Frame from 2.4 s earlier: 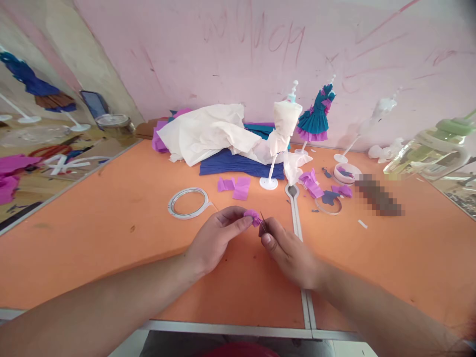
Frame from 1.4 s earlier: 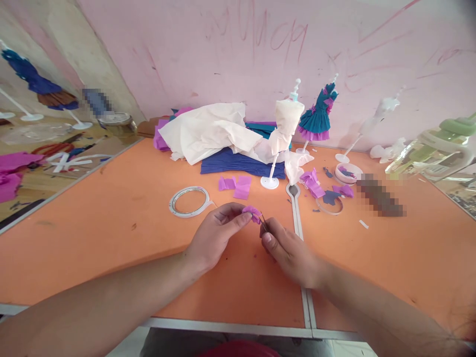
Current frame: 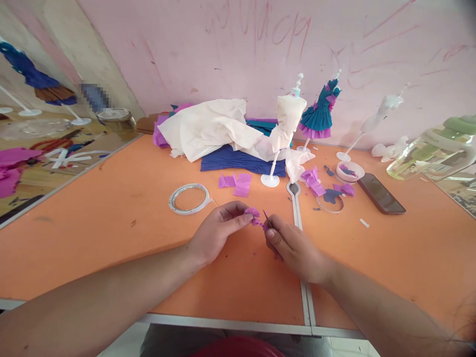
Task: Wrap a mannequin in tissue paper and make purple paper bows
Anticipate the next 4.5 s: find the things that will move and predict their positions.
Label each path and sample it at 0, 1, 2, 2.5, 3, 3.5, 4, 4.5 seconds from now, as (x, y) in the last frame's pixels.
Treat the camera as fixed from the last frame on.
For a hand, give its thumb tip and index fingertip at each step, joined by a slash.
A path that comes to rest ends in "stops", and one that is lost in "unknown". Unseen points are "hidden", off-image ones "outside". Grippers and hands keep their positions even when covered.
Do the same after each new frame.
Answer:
purple paper flower cutout: (254, 215) (261, 233) (262, 240) (262, 240) (262, 243) (262, 241) (264, 238) (260, 234)
yellow-handled thread snips: (269, 224) (304, 214) stops
left hand: (253, 213)/(254, 214) (259, 227)/(259, 232) (261, 239)/(261, 240) (258, 238)/(258, 240) (257, 236)/(258, 236) (258, 238)/(261, 240) (260, 235)/(258, 238) (264, 236)/(259, 237)
right hand: (266, 229)/(272, 240) (266, 234)/(266, 238) (272, 239)/(265, 240) (272, 234)/(267, 235) (270, 238)/(268, 241) (272, 239)/(270, 244) (271, 231)/(274, 232) (269, 235)/(267, 234)

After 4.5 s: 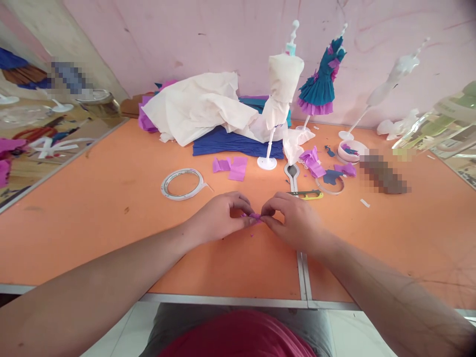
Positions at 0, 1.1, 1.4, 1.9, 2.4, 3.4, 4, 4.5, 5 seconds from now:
purple paper flower cutout: (256, 216) (257, 207) (257, 206) (256, 205) (259, 211) (257, 216) (254, 218) (254, 215) (258, 212)
left hand: (260, 218)/(255, 219) (257, 208)/(255, 211) (257, 207)/(256, 210) (256, 205)/(255, 209) (261, 216)/(260, 213) (258, 215)/(259, 218) (258, 213)/(255, 221) (256, 209)/(253, 217) (251, 208)/(255, 190)
right hand: (265, 217)/(264, 217) (257, 216)/(258, 214) (260, 211)/(260, 217) (264, 207)/(261, 209) (264, 207)/(267, 206) (271, 225)/(263, 230) (269, 224)/(262, 228) (269, 220)/(258, 219) (272, 218)/(262, 217)

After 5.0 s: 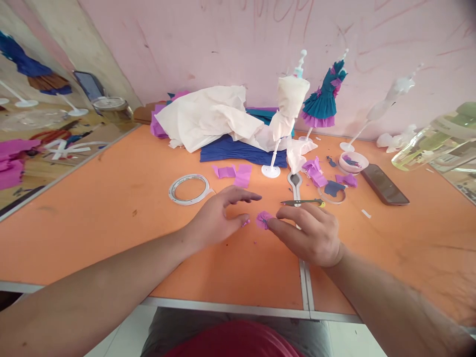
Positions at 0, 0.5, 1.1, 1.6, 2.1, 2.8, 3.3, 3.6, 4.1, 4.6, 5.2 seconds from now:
purple paper flower cutout: (263, 219) (261, 217) (261, 216) (260, 220) (260, 228) (264, 219) (267, 224) (326, 194) stops
blue paper flower cutout: (333, 187) (333, 187) (333, 187) (333, 187) (333, 187) (333, 187) (333, 187) (333, 187) (333, 187) (351, 180) (357, 181)
left hand: (256, 216)/(260, 198) (265, 221)/(261, 221) (264, 223)/(262, 213) (263, 219)/(257, 222) (265, 224)/(260, 228) (264, 219)/(262, 222) (267, 223)/(266, 215) (258, 221)/(258, 216) (256, 219)/(257, 218) (254, 231)/(257, 223) (251, 211)/(249, 204)
right hand: (276, 226)/(267, 225) (266, 218)/(267, 218) (267, 216)/(268, 221) (269, 219)/(265, 213) (274, 224)/(264, 226) (270, 214)/(268, 216) (272, 218)/(269, 221) (331, 187)/(329, 190) (339, 190)/(337, 190) (362, 177)/(362, 177) (307, 189)/(302, 178)

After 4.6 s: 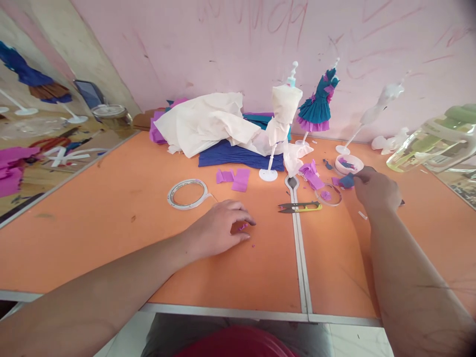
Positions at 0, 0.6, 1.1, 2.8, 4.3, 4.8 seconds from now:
yellow-handled thread snips: (300, 207) (300, 207) (300, 207) (301, 202) (272, 213) (265, 213)
purple paper strip: (241, 179) (241, 179) (241, 179) (261, 200) stops
small purple paper offcut: (242, 227) (247, 222) (257, 214) hidden hidden hidden
left hand: (251, 235)/(254, 226) (247, 215)/(246, 208) (255, 220)/(253, 210) (251, 209)/(256, 214) (258, 215)/(264, 217) unknown
right hand: (356, 179)/(357, 178) (302, 192)/(297, 181) (268, 216)/(260, 215) (302, 208)/(301, 210) (270, 221)/(266, 218) (270, 219)/(266, 220)

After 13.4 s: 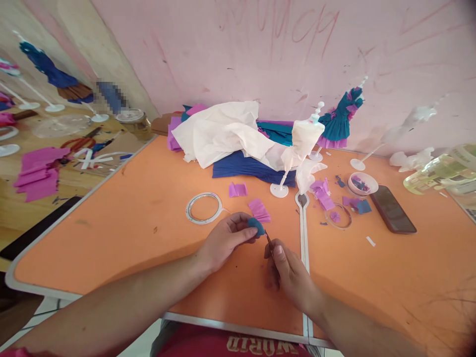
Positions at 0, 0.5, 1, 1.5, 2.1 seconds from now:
folded teal-blue paper piece: (257, 227) (258, 231) (259, 231) (261, 234) (261, 236)
left hand: (257, 228)/(254, 224) (259, 232)/(257, 227) (260, 232)/(257, 226) (263, 237)/(259, 229) (262, 234)/(260, 236)

